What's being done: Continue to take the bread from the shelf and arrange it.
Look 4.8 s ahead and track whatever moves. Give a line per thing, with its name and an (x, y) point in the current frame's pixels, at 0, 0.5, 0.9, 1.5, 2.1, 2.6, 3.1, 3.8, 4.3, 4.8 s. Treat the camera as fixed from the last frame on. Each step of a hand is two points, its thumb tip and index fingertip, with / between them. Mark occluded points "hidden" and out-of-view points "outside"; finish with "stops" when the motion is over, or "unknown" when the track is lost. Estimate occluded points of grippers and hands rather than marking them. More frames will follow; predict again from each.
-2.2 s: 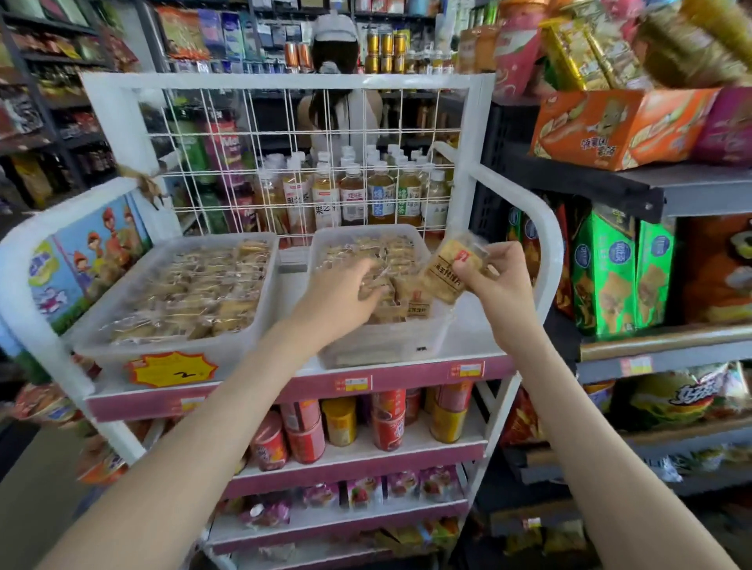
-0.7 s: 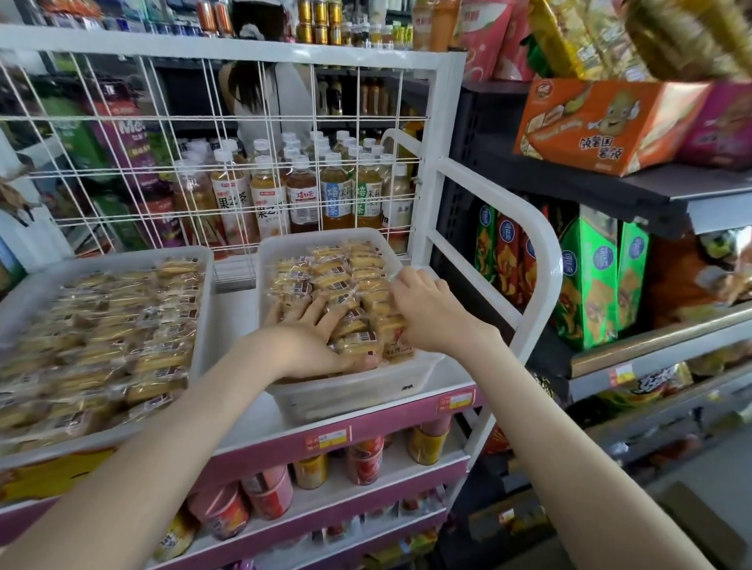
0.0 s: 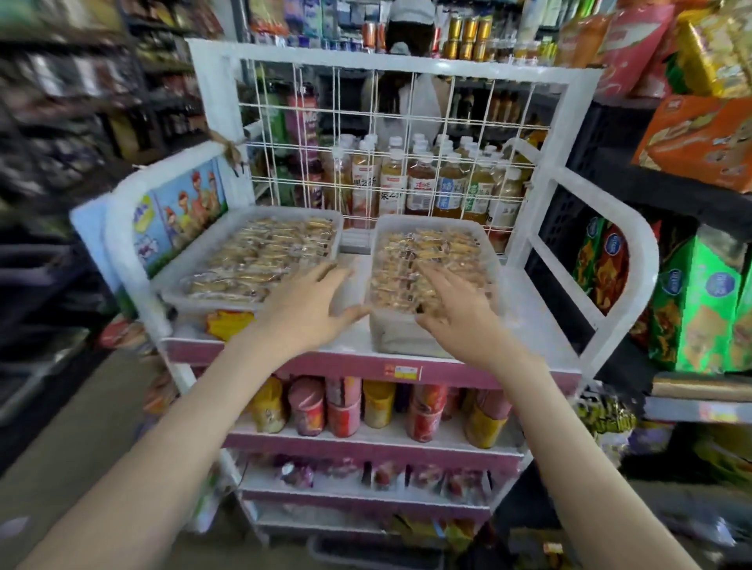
wrapped bread slice with pale green label: hidden hidden hidden hidden (202, 283) (200, 285) (206, 259) (210, 289) (218, 300) (215, 291)
left hand: (372, 303)/(354, 261) (177, 327)/(162, 295) (201, 317)/(203, 288) (218, 328)/(218, 286) (193, 329)/(175, 283) (201, 331)/(175, 280) (172, 281)/(148, 240) (176, 285)/(177, 282) (169, 293)/(170, 298) (168, 280)/(175, 272)
right hand: (416, 310)/(418, 258) (281, 323)/(273, 285) (237, 290)/(234, 288) (240, 286)/(240, 285) (204, 290)/(205, 293) (206, 287)/(204, 290) (238, 238)/(216, 231) (259, 267)/(243, 276) (279, 283)/(259, 288) (274, 275)/(254, 278)

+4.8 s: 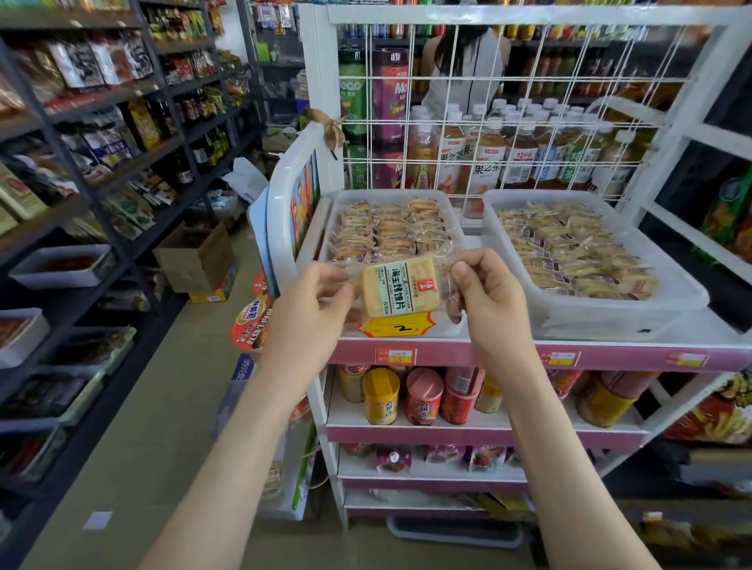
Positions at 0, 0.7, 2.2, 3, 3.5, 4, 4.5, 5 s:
wrapped bread slice with pale green label: (401, 288) (392, 276) (363, 275) (355, 271) (349, 268) hidden hidden hidden
wrapped bread slice with pale green label: hidden hidden hidden hidden hidden (354, 268) (350, 270) (418, 245)
left hand: (353, 280)/(350, 269) (371, 268)/(390, 255) (362, 260)/(343, 249) (346, 310)/(321, 247) (361, 325)/(349, 284) (361, 320)/(345, 282) (362, 321)/(347, 280) (397, 323)/(373, 288)
right hand: (459, 266)/(449, 271) (431, 265)/(422, 256) (405, 282)/(386, 248) (356, 274)/(363, 262) (359, 263)/(345, 253) (349, 276)/(341, 263) (354, 272)/(348, 262) (446, 238)/(454, 222)

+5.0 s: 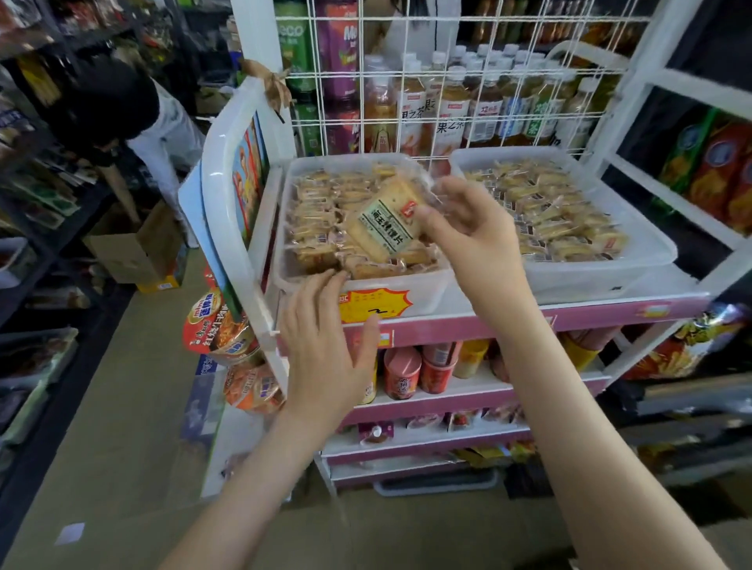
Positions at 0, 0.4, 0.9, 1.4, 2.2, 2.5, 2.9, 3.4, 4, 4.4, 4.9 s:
wrapped bread slice with pale green label: (388, 220) (561, 353) (661, 452) (655, 459) (641, 459) (595, 448) (555, 447) (550, 430) (519, 324) (379, 221) (317, 240)
left hand: (371, 309)/(340, 272) (521, 362)/(526, 350) (619, 464)/(622, 466) (615, 453)/(621, 438) (690, 472)/(631, 417) (573, 466)/(577, 420) (533, 472)/(532, 425) (517, 458)/(517, 408) (531, 352)/(505, 297) (355, 307)/(339, 253) (341, 284)/(298, 247)
right hand: (418, 209)/(427, 190) (600, 354)/(593, 347) (699, 445)/(695, 453) (699, 440)/(689, 445) (655, 449)/(636, 439) (624, 425)/(621, 399) (584, 419)/(568, 414) (584, 407)/(576, 412) (529, 345)/(506, 284) (378, 210)/(384, 202) (315, 253)/(302, 253)

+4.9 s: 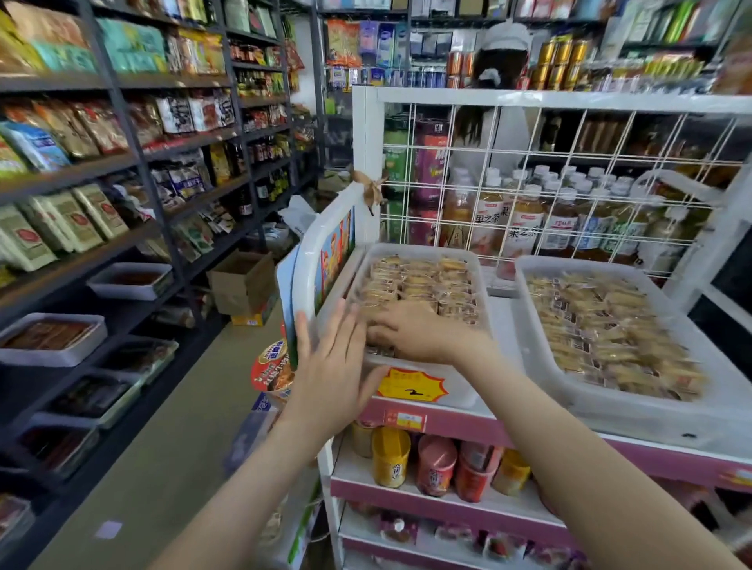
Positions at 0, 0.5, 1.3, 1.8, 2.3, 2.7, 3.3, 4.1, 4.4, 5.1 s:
wrapped toasted bread slice with brown label: hidden hidden (370, 317) (379, 312) (379, 311) (399, 263) (450, 381) outside outside outside
left hand: (384, 361)/(356, 321) (387, 356)/(363, 337) (388, 357)/(368, 336) (387, 358)/(368, 344) (385, 355)/(367, 347) (387, 353)/(369, 347) (425, 406)/(420, 381) outside outside outside
right hand: (368, 328)/(359, 326) (379, 312)/(371, 299) (368, 321)/(366, 309) (378, 311)/(367, 295) (384, 309)/(375, 273) (414, 255)/(413, 233) (512, 415)/(496, 374) outside outside outside

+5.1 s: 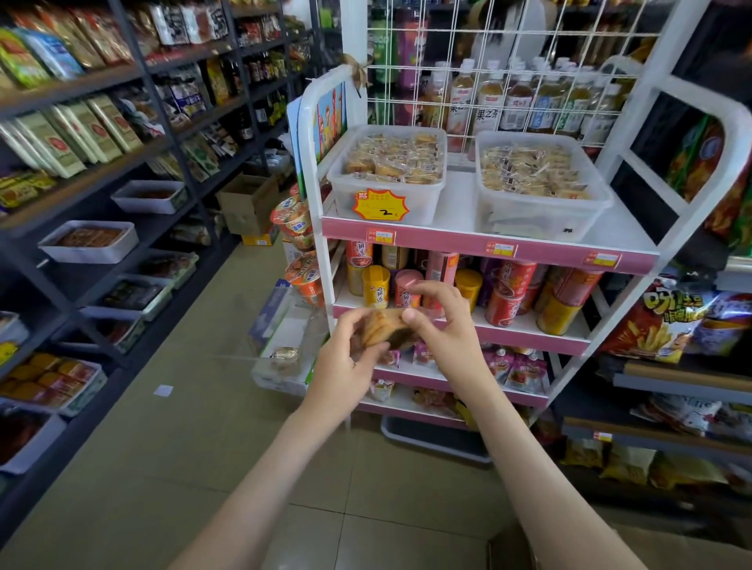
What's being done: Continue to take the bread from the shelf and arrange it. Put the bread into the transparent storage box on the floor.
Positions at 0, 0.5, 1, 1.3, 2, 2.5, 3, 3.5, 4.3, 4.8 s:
wrapped toasted bread slice with brown label: (387, 328) (310, 335) (281, 349) (293, 355) (290, 339) stops
wrapped toasted bread slice with brown label: hidden hidden hidden hidden hidden hidden hidden (358, 161) (362, 135) (389, 131)
left hand: (382, 340)/(376, 311) (286, 340)/(278, 337) (220, 359)/(216, 341) (233, 377)/(243, 362) (255, 335)/(258, 324) (320, 268)/(325, 250) (379, 173)/(376, 163) (372, 165)/(361, 172) (373, 163)/(363, 170) (370, 136)/(371, 130)
right hand: (399, 306)/(403, 287) (319, 333)/(313, 326) (270, 333)/(280, 337) (281, 353)/(300, 339) (267, 328)/(276, 312) (329, 260)/(331, 252) (405, 152)/(401, 141) (362, 158)/(366, 163) (366, 124)/(369, 121) (407, 124)/(409, 126)

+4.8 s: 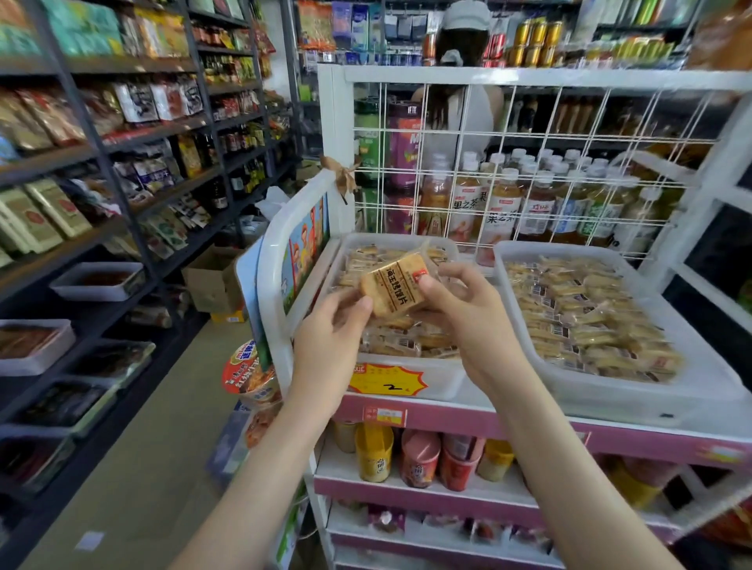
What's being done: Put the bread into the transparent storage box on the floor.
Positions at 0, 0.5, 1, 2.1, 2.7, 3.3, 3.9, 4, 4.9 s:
wrapped toasted bread slice with brown label: (397, 286) (400, 306) (405, 305) (392, 295) (375, 303) (391, 258) (353, 308) hidden hidden
left hand: (368, 295)/(369, 284) (357, 317)/(361, 316) (359, 316)/(361, 317) (421, 296)/(403, 259) (352, 313)/(351, 281) (372, 284)/(382, 236) (363, 311)/(347, 265) (368, 319)/(353, 288) (354, 321)/(351, 318)
right hand: (424, 277)/(425, 274) (440, 279)/(431, 278) (455, 273)/(443, 284) (419, 295)/(405, 288) (427, 295)/(411, 293) (361, 269)/(372, 235) (356, 310)/(343, 308) (356, 313)/(356, 325) (339, 300)/(341, 296)

